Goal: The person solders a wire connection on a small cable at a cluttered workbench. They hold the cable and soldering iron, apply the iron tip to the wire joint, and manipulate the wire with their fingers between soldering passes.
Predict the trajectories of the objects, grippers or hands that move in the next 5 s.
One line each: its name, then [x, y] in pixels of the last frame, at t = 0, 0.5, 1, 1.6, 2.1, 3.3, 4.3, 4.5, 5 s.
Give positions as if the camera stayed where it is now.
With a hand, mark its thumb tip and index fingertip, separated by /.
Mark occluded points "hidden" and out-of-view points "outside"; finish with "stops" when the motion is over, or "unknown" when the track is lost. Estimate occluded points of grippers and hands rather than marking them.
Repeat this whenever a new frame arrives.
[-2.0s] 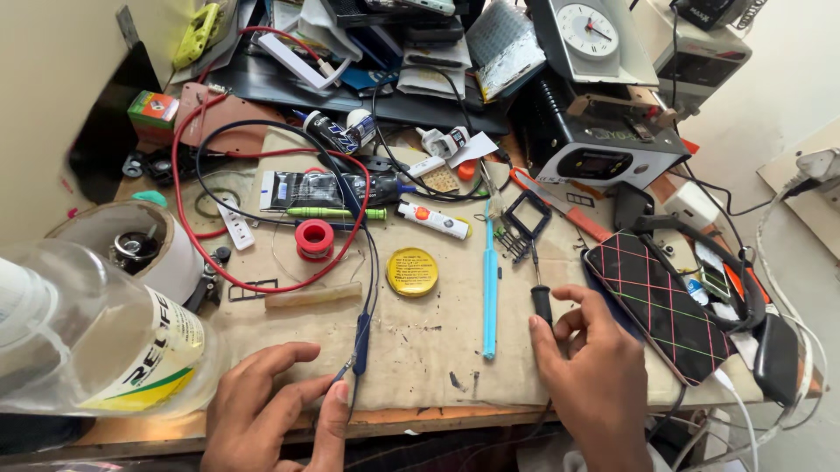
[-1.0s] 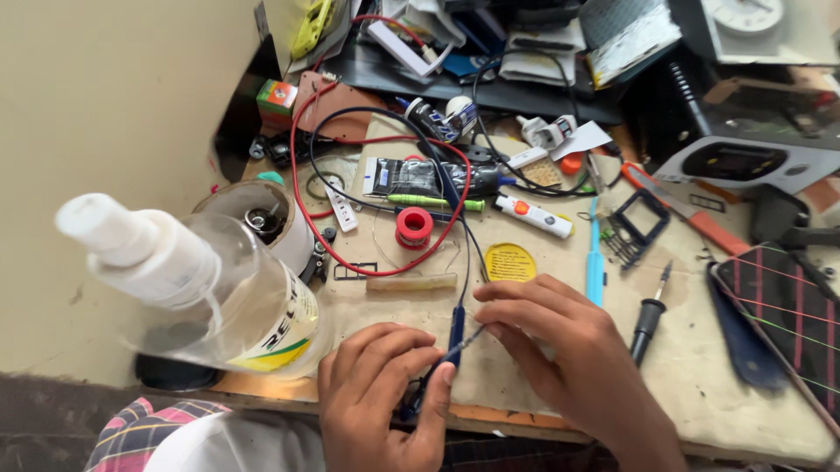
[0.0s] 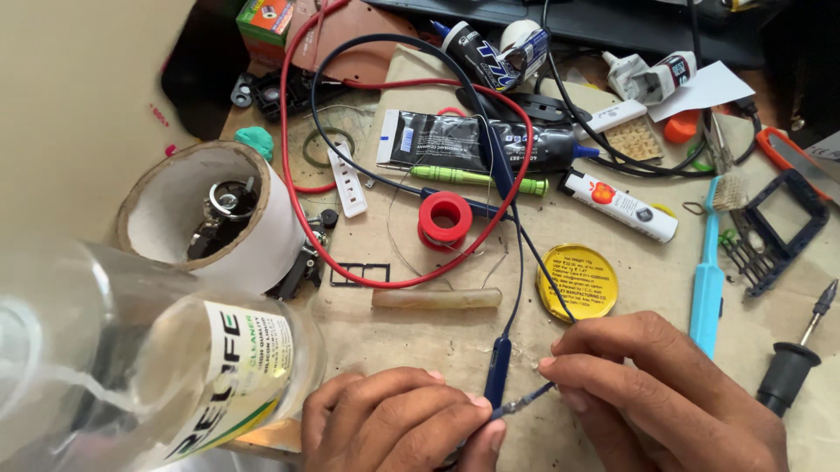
left hand: [500, 417]/[477, 407] [502, 412]/[480, 409] [502, 420]/[482, 410] [500, 427]/[486, 409] [517, 426]/[486, 399] [496, 412]/[479, 405] [508, 411]/[487, 378] [507, 411]/[486, 381] [511, 405]/[492, 382]
right hand: [559, 381]/[555, 364] [552, 389]/[554, 365] [546, 389]/[548, 365] [542, 394]/[542, 366] [543, 396]/[543, 368] [536, 387]/[536, 359] [533, 391]/[533, 362] [528, 391]/[531, 362] [538, 399]/[528, 361]

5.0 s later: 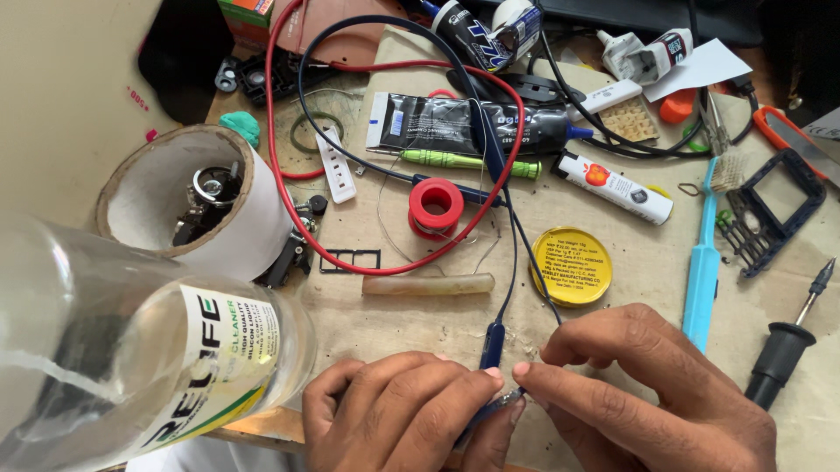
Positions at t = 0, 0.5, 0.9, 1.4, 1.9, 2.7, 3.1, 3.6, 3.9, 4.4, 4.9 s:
blue neckband earphone cable: [507, 396] [505, 394] [504, 393] [503, 392] [500, 392] [499, 392] [499, 392] [500, 387] [506, 375] stops
left hand: [508, 402]/[488, 379] [508, 404]/[481, 375] [506, 402]/[475, 360] [499, 400]/[474, 366] [489, 405]/[474, 369] [479, 407]/[468, 359] [467, 414]/[466, 355] [474, 441]/[462, 348] [478, 423]/[458, 341] [488, 390]/[474, 366] [512, 397]/[481, 385]
right hand: [535, 396]/[524, 357] [530, 387]/[522, 355] [528, 386]/[523, 356] [528, 386]/[526, 360] [525, 386]/[526, 360] [524, 389]/[523, 364] [522, 389]/[522, 360] [524, 382]/[528, 357] [538, 377]/[542, 351] stops

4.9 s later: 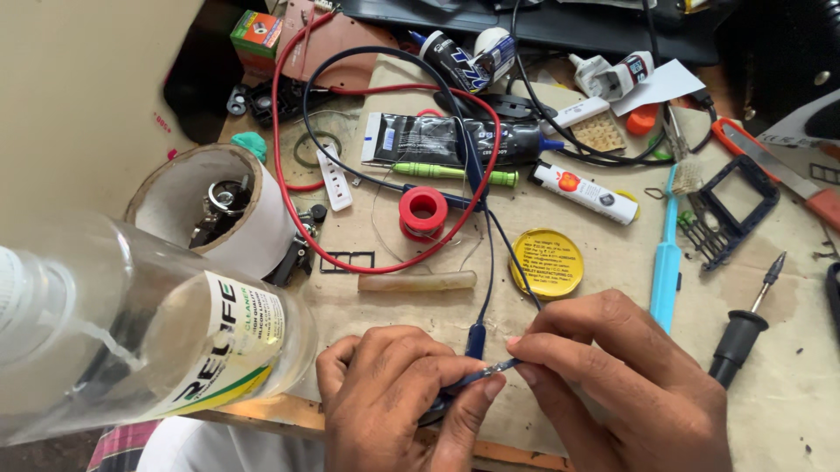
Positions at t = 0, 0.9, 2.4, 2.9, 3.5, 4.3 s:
blue neckband earphone cable: [493, 370] [488, 365] [498, 356] [499, 351] [504, 347] [510, 344]
left hand: [499, 385]/[470, 375] [465, 386]/[458, 324] [491, 385]/[466, 333] [501, 378]/[481, 326] [499, 407]/[481, 356] [491, 458]/[472, 428]
right hand: [523, 366]/[525, 342] [521, 363]/[524, 336] [524, 356]/[524, 332] [529, 351]/[529, 330] [532, 349]/[535, 328] [534, 345]/[537, 323]

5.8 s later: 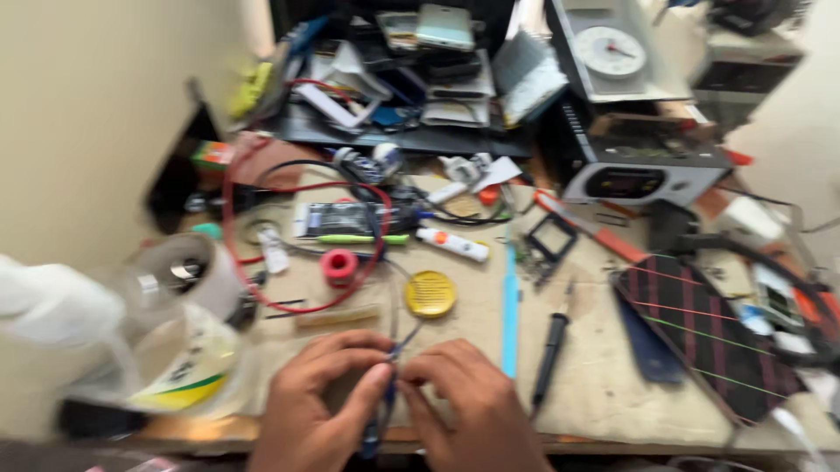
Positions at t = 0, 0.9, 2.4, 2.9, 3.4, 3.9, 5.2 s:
blue neckband earphone cable: [396, 349] [395, 368] [395, 353] [399, 358] [404, 350] [406, 347] [396, 342]
left hand: [383, 373]/[386, 363] [394, 388]/[380, 377] [394, 355]/[382, 365] [390, 371]/[384, 363] [360, 350]/[363, 349] [359, 351]/[361, 339] [352, 363]/[356, 340]
right hand: [405, 385]/[411, 373] [492, 378]/[479, 341] [406, 382]/[398, 356] [408, 369]/[415, 354] [420, 354]/[416, 341] [423, 349]/[420, 334] [425, 348]/[427, 335]

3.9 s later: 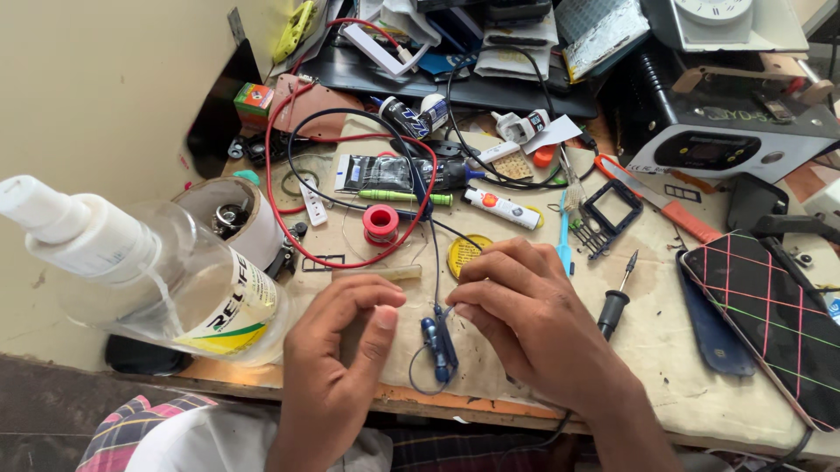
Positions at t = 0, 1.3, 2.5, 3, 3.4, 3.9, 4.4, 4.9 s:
blue neckband earphone cable: [444, 312] [434, 306] [446, 311] [449, 313] [451, 315] [452, 302] [464, 303] [467, 324]
left hand: [396, 311]/[398, 299] [387, 323]/[392, 300] [439, 329]/[428, 303] [446, 331]/[435, 313] [445, 323]/[440, 299] [432, 311]/[433, 291] [423, 321]/[426, 302] [449, 356]/[448, 323]
right hand: [461, 315]/[460, 300] [464, 315]/[467, 301] [475, 316]/[465, 300] [472, 321]/[470, 307] [469, 321]/[482, 308] [477, 308]/[459, 284] [481, 327]/[488, 301] [479, 351]/[483, 325]

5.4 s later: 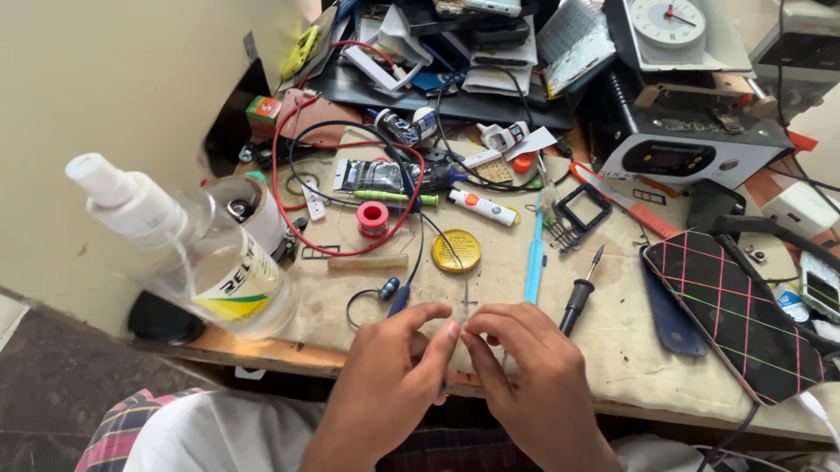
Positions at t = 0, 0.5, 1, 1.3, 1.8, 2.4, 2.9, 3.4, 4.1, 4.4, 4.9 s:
blue neckband earphone cable: [463, 312] [469, 345] [452, 342] [439, 346] [437, 378] [435, 380] [438, 394] [440, 392] [445, 390] stops
left hand: [452, 332]/[457, 318] [463, 353]/[474, 370] [441, 361]/[458, 365] [440, 378]/[447, 371] outside [362, 437]/[388, 436] [396, 426]/[420, 415] [423, 427]/[448, 430] [434, 437]/[452, 437] [442, 438]/[463, 438] [439, 445]/[448, 432]
right hand: [469, 338]/[477, 325] [486, 384]/[494, 378] [508, 397]/[524, 395] [497, 383]/[479, 360] [441, 427]/[407, 443] [449, 420]/[425, 425] [437, 445]/[426, 434] [459, 448]/[429, 459] [468, 458]/[450, 462] [475, 456]/[451, 463] [465, 459]/[446, 461]

